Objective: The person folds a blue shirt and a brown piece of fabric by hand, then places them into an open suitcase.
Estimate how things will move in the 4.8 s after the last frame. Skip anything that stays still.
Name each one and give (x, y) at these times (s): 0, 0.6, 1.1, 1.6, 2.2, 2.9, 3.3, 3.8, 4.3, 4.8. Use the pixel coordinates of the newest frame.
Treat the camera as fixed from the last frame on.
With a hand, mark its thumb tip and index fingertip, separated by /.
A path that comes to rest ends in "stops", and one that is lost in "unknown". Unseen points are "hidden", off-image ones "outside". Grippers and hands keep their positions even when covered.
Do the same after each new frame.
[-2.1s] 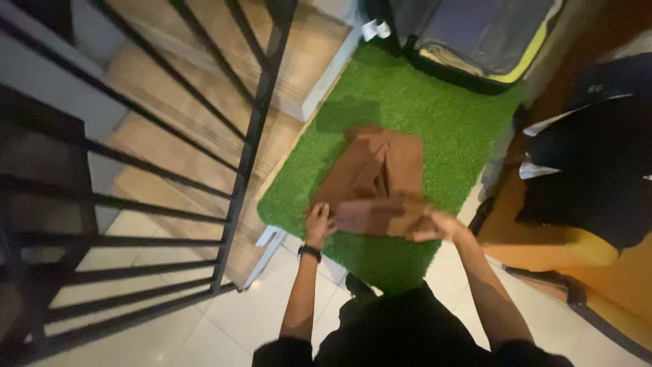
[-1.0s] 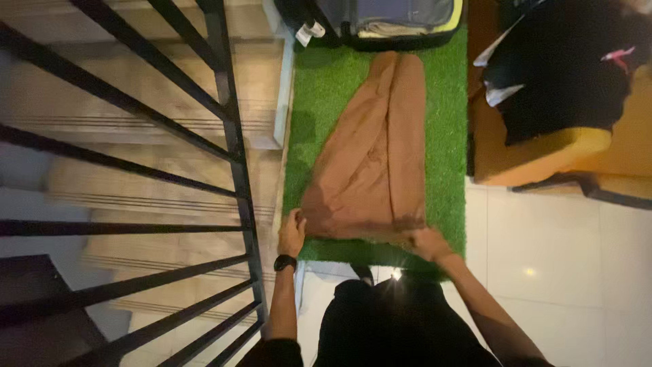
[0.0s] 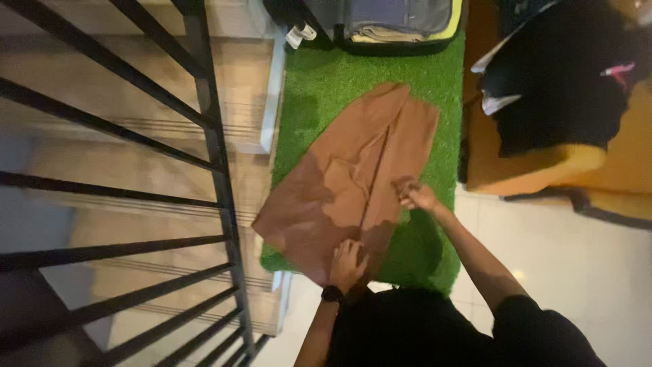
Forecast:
brown piece of fabric: (351, 186) (376, 196) (401, 185) (410, 195) (391, 203) (386, 200) (382, 194) (387, 196) (395, 202) (415, 199)
left hand: (363, 255)/(357, 242) (400, 272)/(391, 259) (397, 287)/(393, 275) (418, 308)/(412, 306) (382, 202)/(380, 198) (378, 139)/(367, 131) (387, 136)/(377, 125) (413, 169)/(396, 154) (449, 218)/(416, 200) (429, 290)/(401, 297)
right hand: (402, 190)/(400, 191) (447, 144)/(459, 141) (514, 144)/(526, 150) (513, 181)/(542, 168) (441, 121)/(438, 119) (399, 96)/(399, 93) (391, 133)/(382, 111) (423, 149)/(416, 130) (438, 196)/(429, 170) (469, 209)/(459, 184)

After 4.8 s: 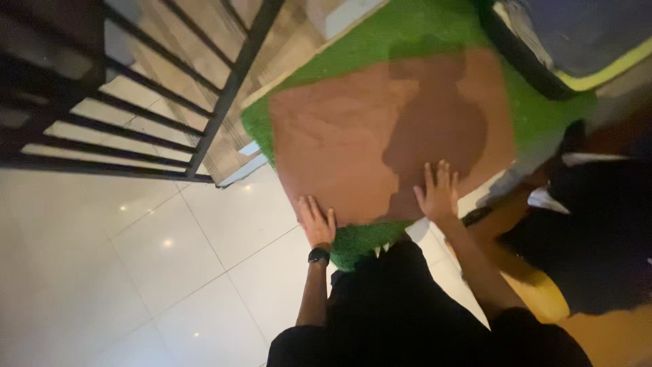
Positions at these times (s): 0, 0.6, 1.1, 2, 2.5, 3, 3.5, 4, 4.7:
brown piece of fabric: (389, 141) (393, 170) (376, 175) (348, 167) (357, 180) (360, 206) (388, 197) (436, 176) (472, 177)
left hand: (332, 209)/(309, 196) (312, 255)/(305, 258) (263, 164)/(254, 167) (264, 174)/(241, 171) (284, 243)/(286, 247) (301, 290)/(295, 290) (370, 288)/(365, 284) (478, 274)/(474, 263) (579, 261)/(562, 242)
right hand: (416, 184)/(431, 160) (376, 259)/(363, 245) (320, 160)/(318, 149) (293, 157)/(285, 140) (261, 157)/(252, 138) (276, 154)/(272, 145) (314, 110)/(317, 123) (410, 81)/(409, 66) (513, 94)/(506, 89)

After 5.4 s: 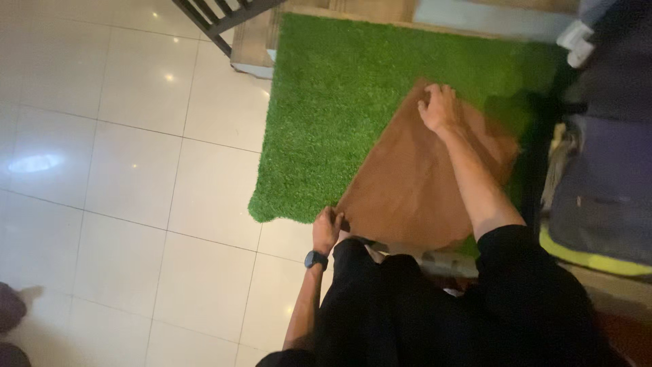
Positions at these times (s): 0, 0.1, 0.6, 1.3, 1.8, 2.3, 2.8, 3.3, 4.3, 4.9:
brown piece of fabric: (428, 175) (421, 170) (389, 128) (394, 117) (383, 135) (378, 153) (379, 153) (378, 152) (388, 124) (439, 124)
left hand: (342, 213)/(334, 215) (336, 212)/(332, 214) (298, 96)/(295, 97) (323, 142)/(309, 143) (300, 168)/(299, 169) (296, 182)/(293, 194) (290, 185)/(291, 192) (286, 185)/(270, 181) (481, 86)/(484, 70) (538, 77)/(545, 69)
right hand: (421, 103)/(430, 90) (419, 90)/(432, 77) (462, 52)/(466, 56) (473, 143)/(484, 149) (460, 184)/(462, 191) (444, 205)/(441, 204) (453, 211)/(449, 213) (448, 213)/(445, 215) (466, 189)/(466, 197) (494, 201)/(504, 204)

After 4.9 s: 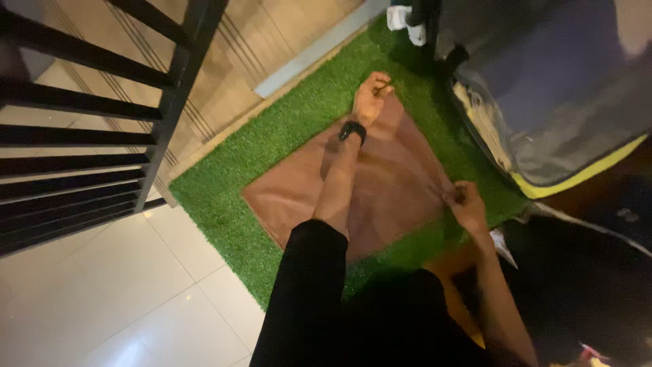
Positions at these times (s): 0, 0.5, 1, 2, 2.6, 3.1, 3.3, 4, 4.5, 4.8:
brown piece of fabric: (351, 178) (353, 182) (335, 228) (324, 244) (316, 240) (304, 239) (306, 237) (311, 246) (314, 254) (321, 258)
left hand: (388, 91)/(387, 81) (378, 100)/(380, 91) (331, 134)/(346, 133) (263, 210)/(252, 206) (262, 211)/(253, 206) (313, 171)/(299, 166) (312, 168)/(307, 163) (331, 210)/(329, 188) (308, 197)/(293, 177) (309, 245)/(292, 227)
right hand: (447, 197)/(457, 191) (447, 207)/(451, 201) (384, 277)/(383, 265) (314, 337)/(310, 322) (303, 326)/(300, 317) (346, 240)/(351, 224) (335, 257)/(334, 234) (339, 240)/(335, 213) (366, 314)/(351, 286) (360, 341)/(343, 323)

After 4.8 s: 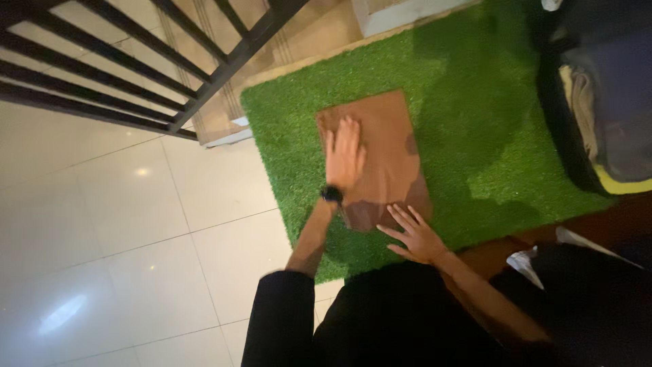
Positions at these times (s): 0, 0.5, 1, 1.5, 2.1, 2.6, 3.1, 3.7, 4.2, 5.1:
brown piece of fabric: (374, 161) (375, 166) (371, 165) (368, 156) (376, 162) (378, 163) (384, 186) (384, 217) (379, 203) (381, 193)
left hand: (362, 149)/(354, 124) (350, 202)/(341, 196) (347, 194)/(332, 185) (347, 131)/(341, 110) (340, 127)/(312, 115) (333, 125)/(317, 121) (336, 164)/(337, 154) (349, 251)/(351, 242) (345, 218)/(333, 213) (336, 182)/(334, 189)
right hand: (388, 249)/(378, 226) (358, 256)/(348, 236) (365, 228)/(361, 210) (365, 138)/(364, 114) (394, 110)/(401, 84) (396, 98)/(399, 90) (427, 147)/(424, 142) (431, 231)/(428, 224) (421, 211)/(430, 204) (410, 159)/(411, 162)

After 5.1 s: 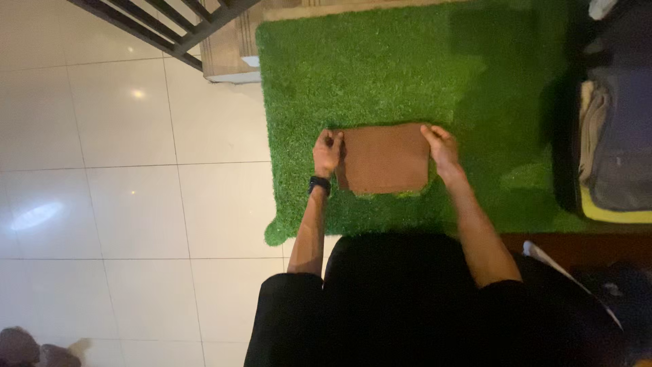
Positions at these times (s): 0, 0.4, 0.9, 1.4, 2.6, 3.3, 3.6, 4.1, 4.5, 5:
brown piece of fabric: (382, 158) (384, 145) (385, 136) (380, 143) (387, 138) (387, 135) (386, 137) (386, 148) (376, 150) (379, 143)
left hand: (341, 136)/(336, 144) (337, 140)/(322, 125) (385, 166)/(374, 130) (379, 138)/(370, 109) (390, 174)/(397, 165) (384, 170)/(394, 160) (383, 177)/(382, 160) (375, 167)/(370, 166) (369, 146)/(358, 120) (361, 159)/(338, 131)
right hand: (421, 129)/(420, 133) (419, 125)/(431, 115) (420, 127)/(434, 111) (383, 131)/(405, 101) (412, 175)/(408, 168) (416, 166)/(412, 159) (405, 168)/(416, 166) (406, 145)/(415, 144) (382, 137)/(394, 111) (422, 132)/(442, 118)

